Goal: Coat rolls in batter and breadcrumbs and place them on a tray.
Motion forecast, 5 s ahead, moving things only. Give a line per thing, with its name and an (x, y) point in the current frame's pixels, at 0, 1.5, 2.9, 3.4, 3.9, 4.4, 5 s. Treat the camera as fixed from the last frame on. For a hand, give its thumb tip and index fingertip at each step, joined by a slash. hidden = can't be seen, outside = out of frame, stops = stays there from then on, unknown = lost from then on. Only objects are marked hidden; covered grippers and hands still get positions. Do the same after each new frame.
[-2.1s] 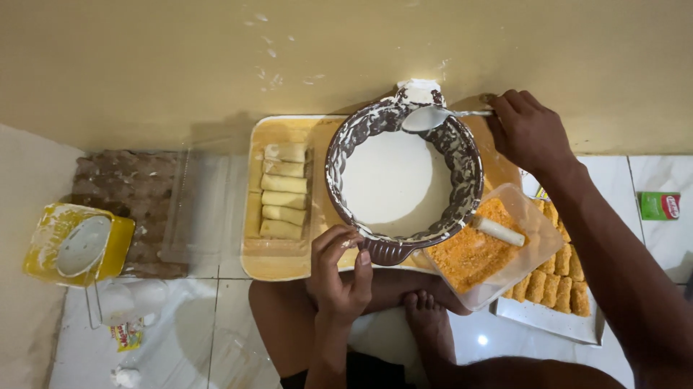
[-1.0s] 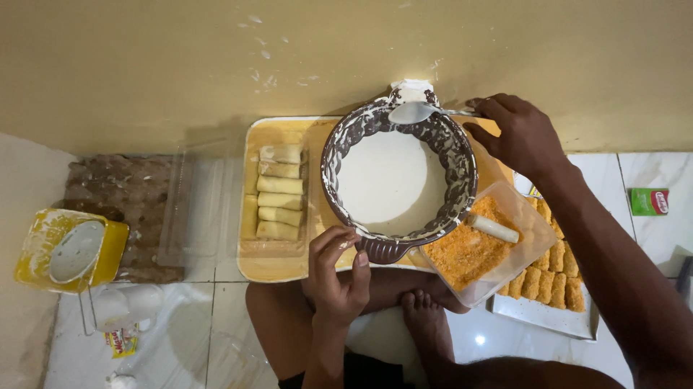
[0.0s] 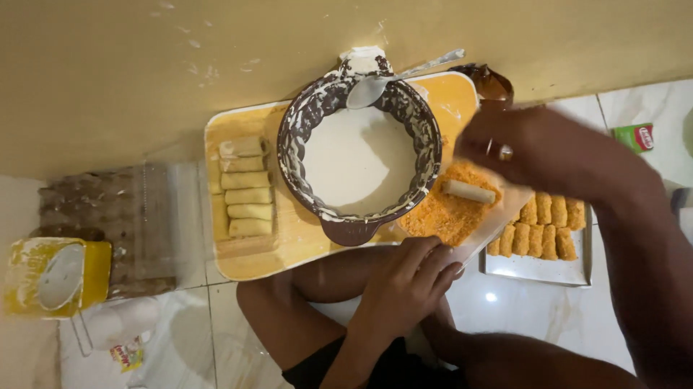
left hand: (461, 263)/(447, 261) (445, 219)/(462, 215) (467, 230)/(465, 219) (458, 248)/(462, 227) (459, 231)/(468, 221) (433, 232)/(434, 224) (450, 213)/(470, 188)
right hand: (468, 160)/(460, 151) (521, 177)/(509, 182) (517, 179)/(502, 184) (514, 183)/(501, 181) (511, 182)/(498, 182) (510, 181)/(499, 188) (523, 188)/(497, 183)

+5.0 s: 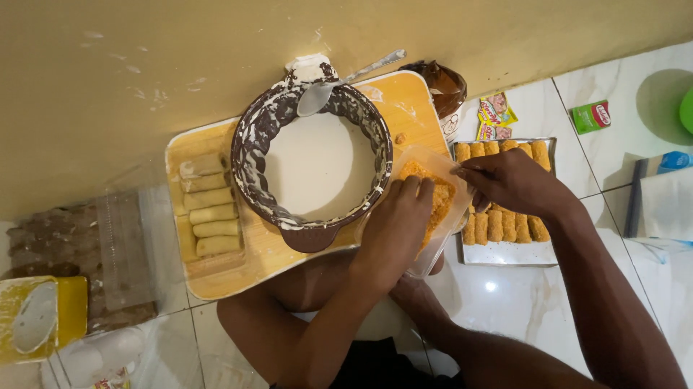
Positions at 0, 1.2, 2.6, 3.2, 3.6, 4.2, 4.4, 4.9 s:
battered roll: (432, 192) (420, 194) (411, 201) (403, 205) (405, 205) (407, 203) (408, 203) hidden
left hand: (411, 211)/(426, 185) (435, 243)/(440, 234) (425, 238)/(432, 211) (429, 248)/(428, 232) (415, 208)/(418, 207) (407, 208)/(414, 193) (410, 222)/(400, 191) (392, 217)/(393, 198)
right hand: (477, 179)/(453, 178) (467, 176)/(456, 174) (466, 173)/(454, 173) (464, 174)/(454, 176) (465, 172)/(462, 185) (461, 159)/(454, 158) (441, 191)/(434, 169) (437, 192)/(435, 185)

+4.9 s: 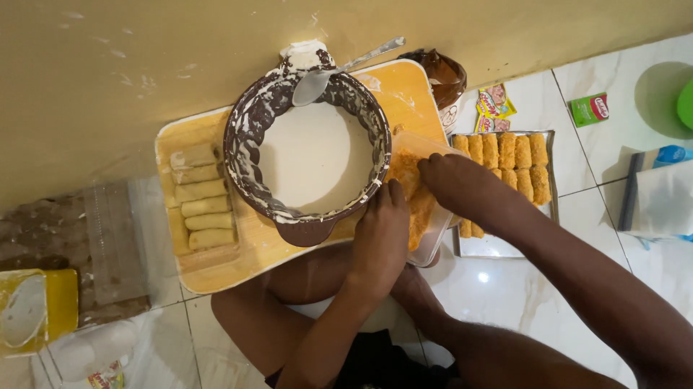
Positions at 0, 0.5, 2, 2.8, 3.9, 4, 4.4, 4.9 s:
battered roll: hidden hidden hidden (409, 190) (404, 198) (404, 197) (406, 201) (397, 207)
left hand: (390, 209)/(391, 189) (395, 216)/(394, 192) (406, 218)/(400, 194) (410, 212)/(401, 187) (413, 205)/(406, 185) (409, 207)/(405, 184) (417, 204)/(410, 184) (411, 207)/(399, 190)
right hand: (435, 184)/(433, 176) (420, 216)/(426, 171) (425, 208)/(424, 178) (424, 213)/(418, 173) (424, 181)/(413, 171) (426, 189)/(414, 176) (419, 215)/(429, 202) (422, 186)/(431, 185)

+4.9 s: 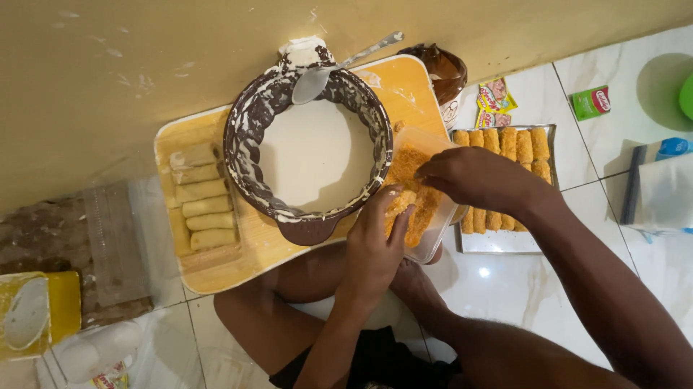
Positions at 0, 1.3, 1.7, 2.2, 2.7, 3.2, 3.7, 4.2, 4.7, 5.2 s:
battered roll: (397, 206) (397, 211) (397, 212) (389, 214) (405, 208) (415, 196) stops
left hand: (412, 206)/(399, 189) (405, 217)/(387, 203) (405, 218)/(388, 207) (396, 223)/(376, 216) (411, 214)/(393, 205) (418, 216)/(412, 199) (405, 221)/(400, 192) (408, 220)/(406, 204) (417, 217)/(405, 208) (412, 217)/(401, 208)
right hand: (422, 184)/(431, 183) (422, 190)/(411, 185) (420, 225)/(401, 184) (417, 186)/(424, 186) (418, 219)/(393, 188) (432, 195)/(414, 168) (433, 203)/(419, 180) (422, 209)/(416, 179) (428, 207)/(413, 185) (421, 207)/(415, 191)

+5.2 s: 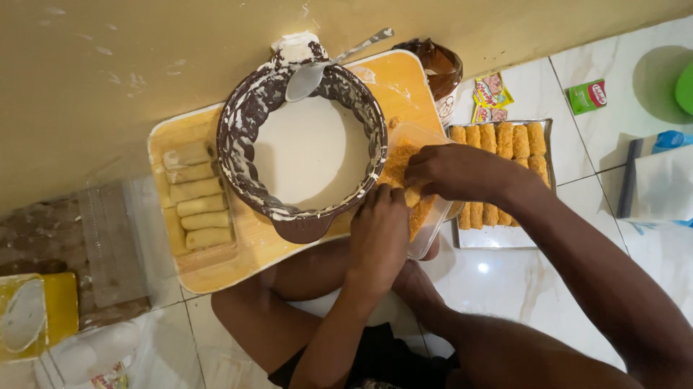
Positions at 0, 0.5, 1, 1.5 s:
right hand: (417, 203)/(412, 186) (415, 198)/(419, 185) (422, 192)/(416, 172) (424, 203)/(417, 185)

